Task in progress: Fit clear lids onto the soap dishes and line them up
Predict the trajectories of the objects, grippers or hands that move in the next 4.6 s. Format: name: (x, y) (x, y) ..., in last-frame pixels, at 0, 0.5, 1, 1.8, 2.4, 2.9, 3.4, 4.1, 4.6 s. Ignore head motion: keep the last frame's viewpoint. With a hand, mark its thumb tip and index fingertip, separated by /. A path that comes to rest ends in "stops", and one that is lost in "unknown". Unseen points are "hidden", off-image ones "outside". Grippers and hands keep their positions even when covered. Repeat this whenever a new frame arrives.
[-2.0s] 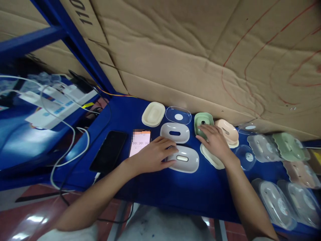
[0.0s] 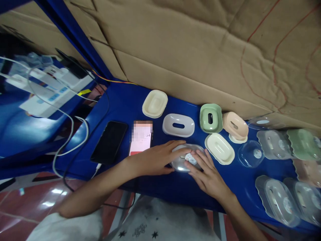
gray slotted soap dish: (185, 159) (185, 162) (188, 160) (187, 162) (190, 172) (271, 153) (260, 146) stops
gray slotted soap dish: (179, 125) (179, 125) (179, 125) (179, 125) (179, 125) (179, 125) (179, 125) (177, 126) (188, 146)
clear lid with sticker: (187, 157) (187, 160) (189, 159) (188, 161) (192, 168) (273, 151) (263, 144) stops
clear lid with sticker: (251, 154) (251, 154) (251, 154) (250, 153) (238, 159) stops
left hand: (172, 170)/(194, 150) (178, 179)/(193, 152) (180, 182)/(193, 152) (173, 173)/(193, 153) (178, 188)/(197, 151) (183, 176)/(195, 159) (183, 167)/(191, 160) (174, 142)/(180, 136) (180, 155)/(185, 155)
right hand: (193, 172)/(183, 164) (192, 173)/(182, 165) (200, 174)/(183, 167) (238, 153)/(248, 146) (193, 186)/(185, 170) (262, 154)/(278, 144) (264, 139)/(267, 131) (257, 145)/(258, 145) (233, 164)/(230, 152)

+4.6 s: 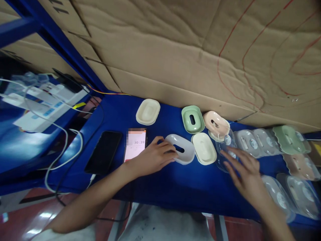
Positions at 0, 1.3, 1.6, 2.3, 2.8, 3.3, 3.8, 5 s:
gray slotted soap dish: (180, 149) (187, 146) (184, 148) (185, 152) (185, 152) (185, 150) (185, 153) (269, 140)
cream soap dish base: (204, 148) (186, 148) (184, 149) hidden hidden hidden hidden hidden
clear lid with sticker: (227, 141) (227, 141) (226, 140) (185, 148) (186, 151) (186, 150) (187, 153) (272, 139)
left hand: (174, 158)/(178, 158) (172, 156)/(183, 152) (174, 157)/(180, 149) (176, 160)/(184, 145) (174, 163)/(179, 147) (175, 160)/(181, 144) (174, 161)/(180, 146) (176, 162)/(179, 158)
right hand: (225, 163)/(221, 151) (192, 163)/(189, 155) (215, 148)/(229, 137) (194, 168)/(185, 159) (197, 167)/(184, 160) (198, 165)/(185, 158) (189, 166)/(186, 154) (260, 144)/(276, 141)

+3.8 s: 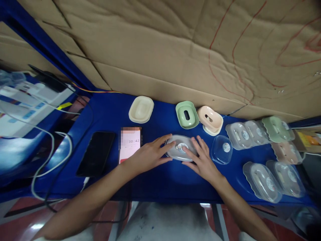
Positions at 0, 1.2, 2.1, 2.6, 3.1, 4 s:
gray slotted soap dish: (181, 149) (258, 131) (260, 133) stops
pink slotted soap dish: (210, 118) (210, 118) (195, 129) (186, 137) (182, 136) (181, 136)
cream soap dish base: (211, 131) (211, 131) (211, 131) (211, 131) (206, 134) (192, 142)
clear lid with sticker: (182, 147) (260, 130) (262, 131) stops
clear lid with sticker: (222, 149) (222, 149) (189, 159) (179, 164) (176, 165) (176, 165)
left hand: (171, 157)/(176, 142) (173, 157)/(176, 154) (173, 171)/(188, 164) (168, 175)/(177, 164) (174, 156)/(178, 147) (170, 147)/(175, 144)
right hand: (185, 161)/(182, 149) (251, 136)/(265, 131) (203, 144)/(202, 139) (190, 154)/(184, 150) (202, 146)/(199, 134) (194, 150)/(201, 130)

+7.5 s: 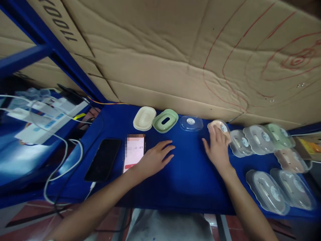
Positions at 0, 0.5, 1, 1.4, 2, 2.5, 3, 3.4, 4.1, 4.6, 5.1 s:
green slotted soap dish: (166, 120) (170, 133) (172, 135) (171, 132) (191, 145) (182, 149) (177, 148) (179, 148) (177, 148) (174, 141) (181, 151)
cream soap dish base: (144, 118) (144, 118) (144, 118) (151, 122) (178, 153) (180, 159) (178, 159) (180, 160) hidden hidden hidden
clear lid with sticker: (191, 123) (195, 134) (203, 145) (203, 145) (203, 145) (203, 145) (203, 145) (203, 145) (203, 149) (197, 158) (179, 149)
left hand: (172, 154)/(175, 147) (166, 146)/(169, 143) (158, 135)/(164, 128) (156, 137)/(158, 129) (170, 164)/(171, 160) (174, 165)/(176, 155) (172, 165)/(171, 157) (171, 160)/(171, 158) (167, 157)/(170, 156) (165, 151)/(168, 150) (172, 161)/(177, 151)
right hand: (204, 138)/(210, 125) (194, 148)/(194, 134) (182, 160)/(175, 151) (185, 155)/(177, 143) (197, 159)/(196, 153) (183, 162)/(181, 158) (190, 160)/(182, 154) (186, 161)/(183, 157) (206, 156)/(199, 145) (205, 170)/(200, 150) (186, 163)/(184, 147)

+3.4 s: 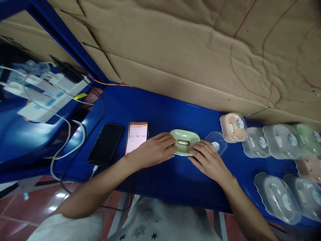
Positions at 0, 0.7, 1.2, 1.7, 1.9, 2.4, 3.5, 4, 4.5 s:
pink slotted soap dish: (233, 128) (233, 128) (233, 128) (233, 128) (233, 128) (233, 128) (233, 128) (203, 136) (206, 139)
green slotted soap dish: (184, 142) (182, 141) (180, 134) (186, 146) (185, 145) (184, 143) (174, 134) (173, 135) (176, 138)
clear lid with sticker: (235, 126) (235, 126) (235, 126) (235, 126) (235, 126) (235, 126) (217, 137) (229, 145) (229, 145)
clear lid with sticker: (215, 145) (213, 147) (204, 157) (183, 146) (182, 148) (191, 160) (180, 178) hidden hidden
left hand: (175, 153)/(175, 152) (170, 150)/(174, 149) (168, 143)/(172, 142) (176, 155)/(183, 145) (176, 157)/(182, 145) (173, 155)/(179, 145) (167, 127)/(171, 120) (173, 143)/(176, 135) (173, 138)/(177, 134)
right hand: (191, 157)/(188, 152) (214, 153)/(207, 141) (210, 167)/(208, 146) (191, 158)/(191, 142) (191, 157)/(189, 143) (188, 155)/(189, 139) (216, 136)/(215, 125) (199, 145)/(198, 134) (203, 143)/(200, 132)

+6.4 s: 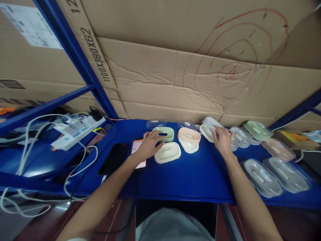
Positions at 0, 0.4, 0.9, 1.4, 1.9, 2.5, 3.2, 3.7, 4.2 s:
gray slotted soap dish: (233, 141) (225, 137) (219, 137) (218, 135) (201, 133) stops
gray slotted soap dish: (212, 125) (185, 126) stops
gray slotted soap dish: (241, 137) (241, 137) (241, 137) (241, 137) (240, 136) (232, 136) (223, 125) (212, 126) (212, 126)
green slotted soap dish: (163, 134) (157, 129) stops
cream soap dish base: (168, 153) (170, 150) (167, 142) (167, 142) (166, 140) stops
clear lid with sticker: (233, 139) (225, 136) (220, 135) (221, 132) (218, 130) (218, 130) hidden hidden hidden
gray soap dish with clear lid: (262, 177) (262, 177) (262, 177) (262, 177) (262, 177) (262, 177) (262, 177) (259, 175) (239, 159)
left hand: (163, 142)/(166, 139) (167, 159)/(171, 147) (165, 149)/(168, 146) (164, 150)/(168, 148) (162, 146)/(167, 144) (161, 145)/(165, 144) stops
right hand: (212, 131)/(211, 127) (220, 135)/(227, 130) (220, 133)/(221, 130) (220, 138)/(220, 133) (226, 132)/(226, 125) (237, 135)/(238, 132) (226, 131)/(226, 126) (253, 166)/(256, 155) (238, 155)/(236, 147)

